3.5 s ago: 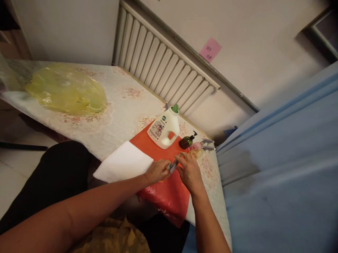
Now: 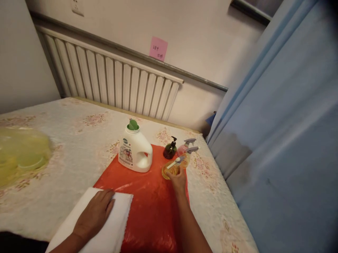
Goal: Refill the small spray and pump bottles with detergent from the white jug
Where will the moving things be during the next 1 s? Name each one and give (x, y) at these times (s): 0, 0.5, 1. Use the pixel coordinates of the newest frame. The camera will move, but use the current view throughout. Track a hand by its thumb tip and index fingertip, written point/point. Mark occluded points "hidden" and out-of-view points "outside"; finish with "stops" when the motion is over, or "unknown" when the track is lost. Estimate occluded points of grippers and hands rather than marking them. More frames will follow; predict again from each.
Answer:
yellow spray bottle with grey trigger head: (171, 169) (171, 158) (171, 159)
right hand: (168, 171)/(176, 163) (166, 159)/(172, 152) (168, 161)/(176, 157)

